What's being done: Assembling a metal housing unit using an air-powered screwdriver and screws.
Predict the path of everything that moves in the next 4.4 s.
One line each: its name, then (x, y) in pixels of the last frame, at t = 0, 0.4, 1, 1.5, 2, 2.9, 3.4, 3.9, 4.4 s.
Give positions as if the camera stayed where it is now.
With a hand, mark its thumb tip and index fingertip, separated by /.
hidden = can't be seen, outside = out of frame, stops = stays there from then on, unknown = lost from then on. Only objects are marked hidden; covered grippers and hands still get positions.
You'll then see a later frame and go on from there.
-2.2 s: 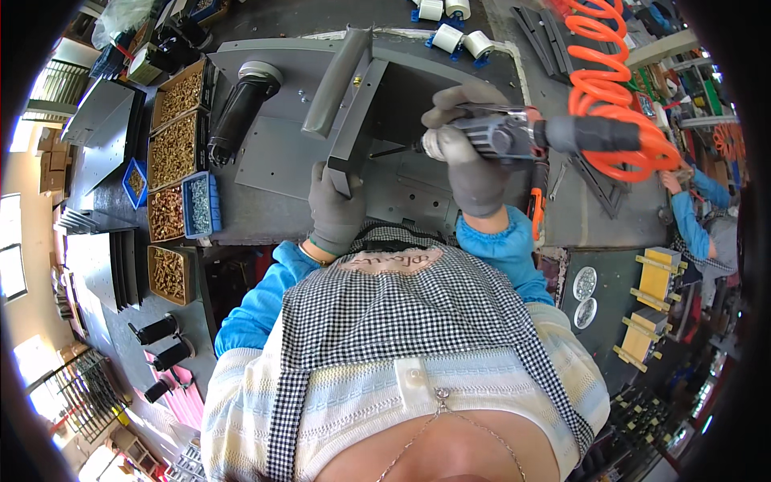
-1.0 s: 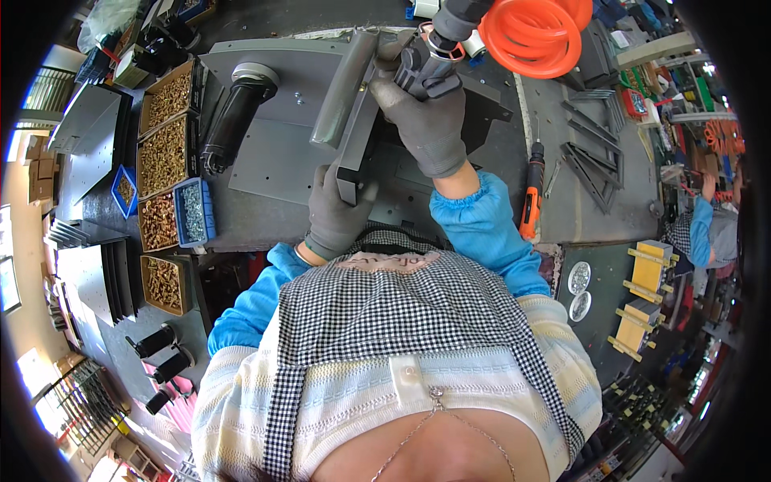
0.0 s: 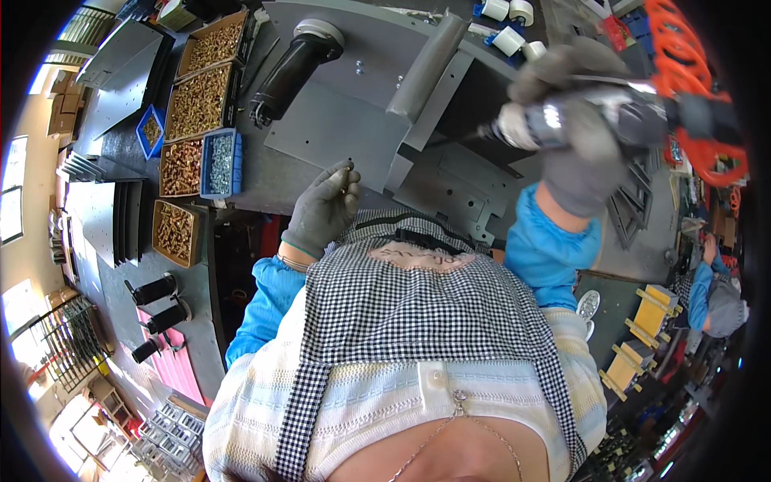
silver pneumatic screwdriver with orange coiled hose: (578, 123) (591, 203) (582, 240) (584, 239) (581, 232) (526, 188) (473, 134) (509, 177) (605, 211)
small brass screw: (349, 164) (372, 201) (380, 218) (381, 214) (393, 214) hidden hidden hidden hidden
left hand: (337, 174)/(350, 165) (362, 203)/(377, 193) (372, 222)/(386, 215) (370, 216)/(384, 210) (362, 211)/(367, 194) (399, 199)/(391, 177) (397, 200)/(388, 185) (394, 196)/(383, 181) (355, 179)/(365, 172)
right hand: (574, 105)/(572, 42) (635, 218)/(649, 156) (625, 242)/(632, 195) (625, 237)/(624, 196) (613, 222)/(614, 186) (469, 182)/(500, 138) (410, 149)/(445, 101) (448, 179)/(480, 130) (644, 217)/(677, 175)

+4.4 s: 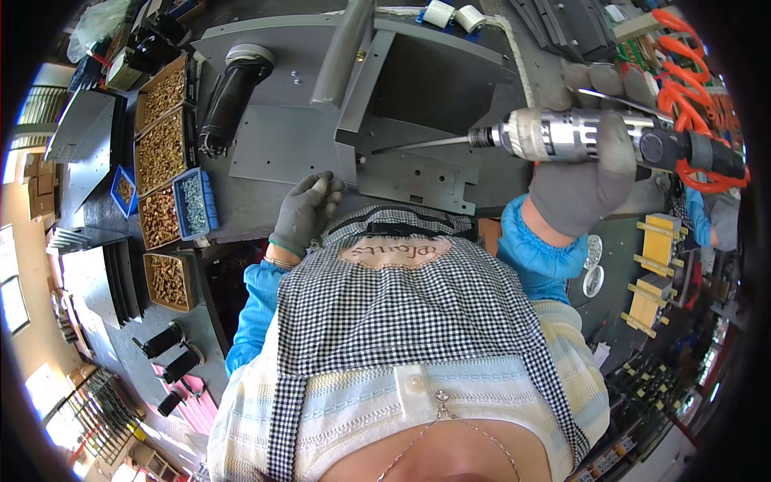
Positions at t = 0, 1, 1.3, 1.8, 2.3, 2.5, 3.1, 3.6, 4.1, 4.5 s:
silver pneumatic screwdriver with orange coiled hose: (566, 135) (559, 180) (558, 169) (543, 143) (551, 119) (503, 99) (467, 70) (425, 57) (434, 67) (440, 65)
small brass screw: hidden (344, 204) (343, 200) (345, 189) (380, 148) (372, 147) (371, 147) hidden hidden hidden
left hand: (322, 183)/(331, 174) (328, 195)/(349, 202) (330, 194)/(346, 205) (330, 182)/(350, 186) (335, 191)/(326, 177) (364, 197)/(354, 179) stops
right hand: (609, 127)/(632, 75) (605, 173)/(619, 120) (598, 156)/(598, 113) (581, 123)/(581, 90) (591, 107)/(594, 61) (497, 80)/(515, 30) (438, 70)/(447, 23) (384, 70)/(397, 27) (398, 70)/(403, 42) (392, 84)/(404, 43)

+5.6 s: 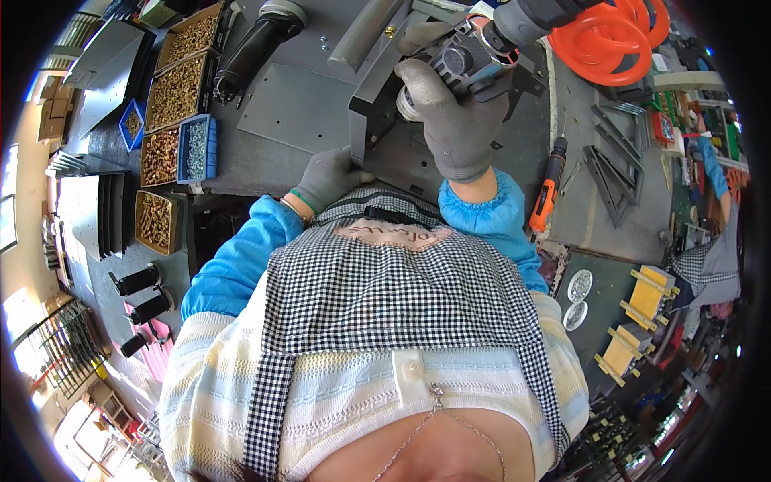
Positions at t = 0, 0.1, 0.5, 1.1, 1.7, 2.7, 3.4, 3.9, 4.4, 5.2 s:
silver pneumatic screwdriver with orange coiled hose: (458, 63) (454, 56) (521, 63) (503, 46) (454, 16) (474, 28) (489, 30) (650, 119) (613, 204) (586, 149)
left hand: (367, 180)/(360, 161) (368, 180)/(362, 157) (373, 173)/(366, 155) (370, 173)/(357, 166) (373, 173)/(362, 161) (253, 128)/(265, 119) (192, 94)/(189, 95) (165, 91)/(172, 86) (304, 152)/(328, 158) (342, 163)/(344, 140)
right hand: (406, 64)/(424, 38) (415, 61)/(429, 33) (485, 47)/(511, 9) (468, 40)/(486, 8) (419, 11)/outside (431, 27)/outside (436, 30)/(460, 0) (680, 158)/(695, 90) (661, 238)/(666, 184) (626, 140)/(613, 109)

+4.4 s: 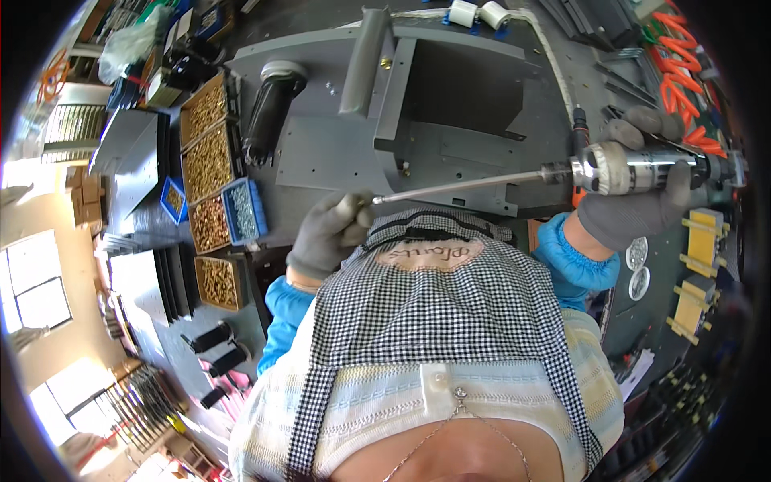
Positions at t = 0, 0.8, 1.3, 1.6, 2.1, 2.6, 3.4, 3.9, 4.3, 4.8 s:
silver pneumatic screwdriver with orange coiled hose: (632, 169) (594, 119) (616, 121) (653, 148) (664, 184) (676, 191) (669, 147) (670, 131) (639, 78) (642, 137)
gray metal housing unit: (379, 127) (379, 127) (379, 127) (379, 127) (380, 107) (399, 27) (386, 93) (388, 104) (385, 102) (382, 106)
brass screw with washer: hidden (375, 196) (368, 197) (445, 121) (499, 118) (506, 134) (448, 88) (443, 63) (416, 66) (407, 130)
left hand: (343, 200)/(366, 199) (380, 201)/(376, 180) (319, 204)/(301, 144) (312, 47)/(315, 6) (343, 62)/(338, 49) (326, 43)/(321, 31) (406, 169)/(398, 134) (424, 178)/(410, 147) stops
right hand: (685, 187)/(674, 129) (626, 96)/(605, 68) (657, 112)/(634, 80) (688, 161)/(676, 122) (696, 199)/(690, 170) (707, 207)/(703, 173) (709, 165)/(699, 129) (716, 146)/(702, 112) (693, 79)/(678, 39) unknown

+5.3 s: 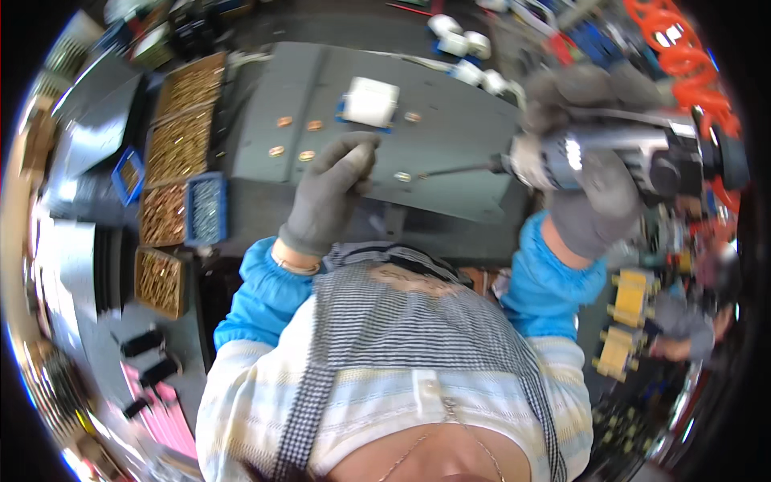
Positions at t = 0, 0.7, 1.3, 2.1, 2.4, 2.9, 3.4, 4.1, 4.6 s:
silver pneumatic screwdriver with orange coiled hose: (590, 157) (587, 127) (591, 108) (620, 120) (619, 116) (618, 129) (617, 128) (606, 144) (595, 120)
thin black pointed alignment tool: hidden (250, 94) (293, 87) (428, 88) (432, 88) (439, 88) (446, 88) hidden hidden
left hand: (364, 154)/(375, 146) (235, 112)/(234, 113) (200, 76)/(198, 74) (408, 85)/(405, 79) (450, 88)/(447, 75) (490, 117)/(484, 101) (469, 77)/(465, 75) (495, 108)/(487, 90) (499, 109)/(489, 90)
right hand: (594, 173)/(571, 74) (571, 119)/(561, 49) (572, 107)/(576, 31) (585, 103)/(594, 50) (585, 98)/(588, 45) (603, 119)/(609, 55) (611, 114)/(611, 68) (611, 127)/(608, 70) (570, 106)/(575, 55)

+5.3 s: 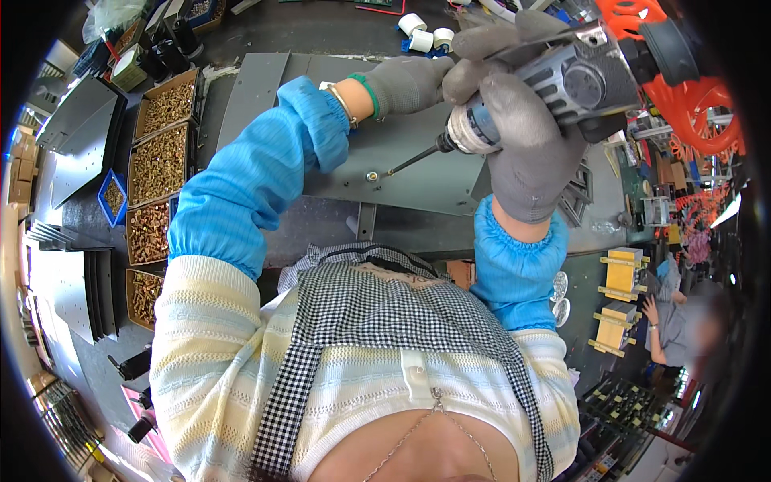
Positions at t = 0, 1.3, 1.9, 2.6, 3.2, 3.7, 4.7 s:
silver pneumatic screwdriver with orange coiled hose: (548, 94) (657, 179) (602, 167) (607, 158) (584, 93) (495, 4) outside
thin black pointed alignment tool: hidden hidden (446, 72) (446, 72) (378, 34) (260, 107) (194, 161)
brass screw with washer: hidden hidden (378, 181) (437, 115) (431, 73) (412, 68) (397, 76)
left hand: (453, 95)/(447, 79) (360, 175)/(373, 172) (371, 185)/(379, 182) (410, 94)/(404, 33) (348, 7)/outside (206, 107)/(207, 99) (182, 173)/(183, 174)
right hand: (490, 86)/(501, 34) (660, 184)/(667, 110) (642, 164)/(632, 125) (639, 156)/(633, 129) (591, 69)/(594, 58) outside outside

